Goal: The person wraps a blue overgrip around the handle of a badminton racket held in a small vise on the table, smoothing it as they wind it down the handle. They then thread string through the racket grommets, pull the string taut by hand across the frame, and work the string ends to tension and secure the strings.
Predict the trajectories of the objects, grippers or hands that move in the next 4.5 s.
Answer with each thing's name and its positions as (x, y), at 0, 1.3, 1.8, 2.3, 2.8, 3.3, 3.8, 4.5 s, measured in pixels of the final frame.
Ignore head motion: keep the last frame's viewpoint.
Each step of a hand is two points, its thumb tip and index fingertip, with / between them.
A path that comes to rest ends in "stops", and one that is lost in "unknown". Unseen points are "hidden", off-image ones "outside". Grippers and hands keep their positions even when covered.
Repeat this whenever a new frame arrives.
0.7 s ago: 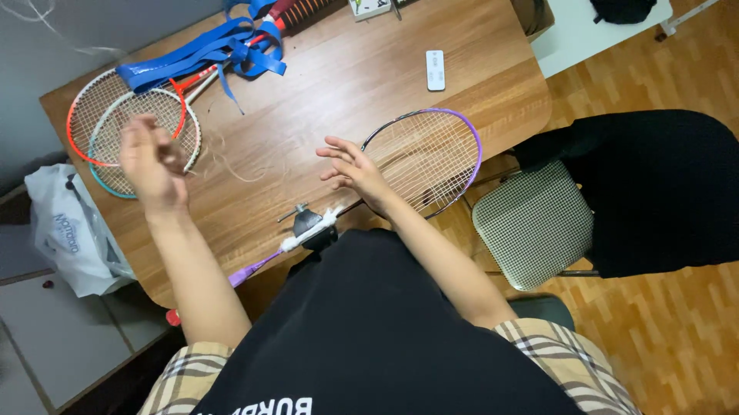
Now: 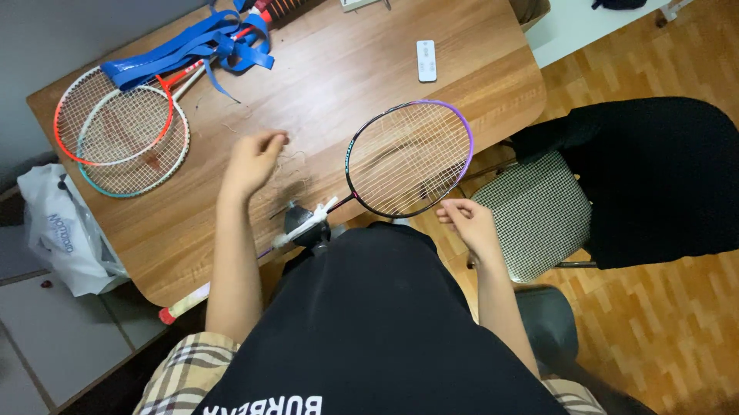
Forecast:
thin pale racket string: (289, 167) (419, 187) (438, 220) (455, 228) (438, 240) (437, 242) (477, 217) (427, 236)
left hand: (281, 139)/(284, 136) (400, 158)/(406, 157) (438, 227)/(426, 229) (445, 226)/(450, 227) (415, 269)/(417, 266) (384, 248)/(380, 249) (460, 214)/(467, 212) (376, 241)/(382, 240)
right hand: (445, 206)/(440, 206) (439, 205)/(437, 213) (444, 222)/(450, 223) (464, 226)/(468, 241) (467, 211)/(455, 215) (524, 210)/(528, 229) (480, 250)/(490, 255) (476, 216)/(471, 225)

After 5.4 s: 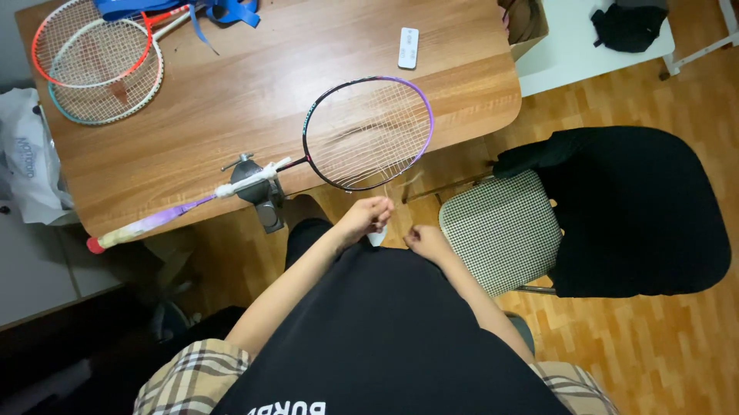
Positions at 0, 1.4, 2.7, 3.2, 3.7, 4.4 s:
thin pale racket string: (397, 207) (407, 199) (393, 216) (403, 205) (426, 204) (381, 171)
left hand: (384, 200)/(393, 207) (386, 193)/(391, 191) (330, 226)/(328, 226) (310, 205)/(307, 206) (309, 203)/(305, 204) (323, 195)/(338, 201)
right hand: (406, 239)/(412, 238) (413, 214)/(420, 223) (446, 184)/(445, 201) (522, 192)/(516, 213) (581, 192)/(569, 212) (417, 116)/(429, 120)

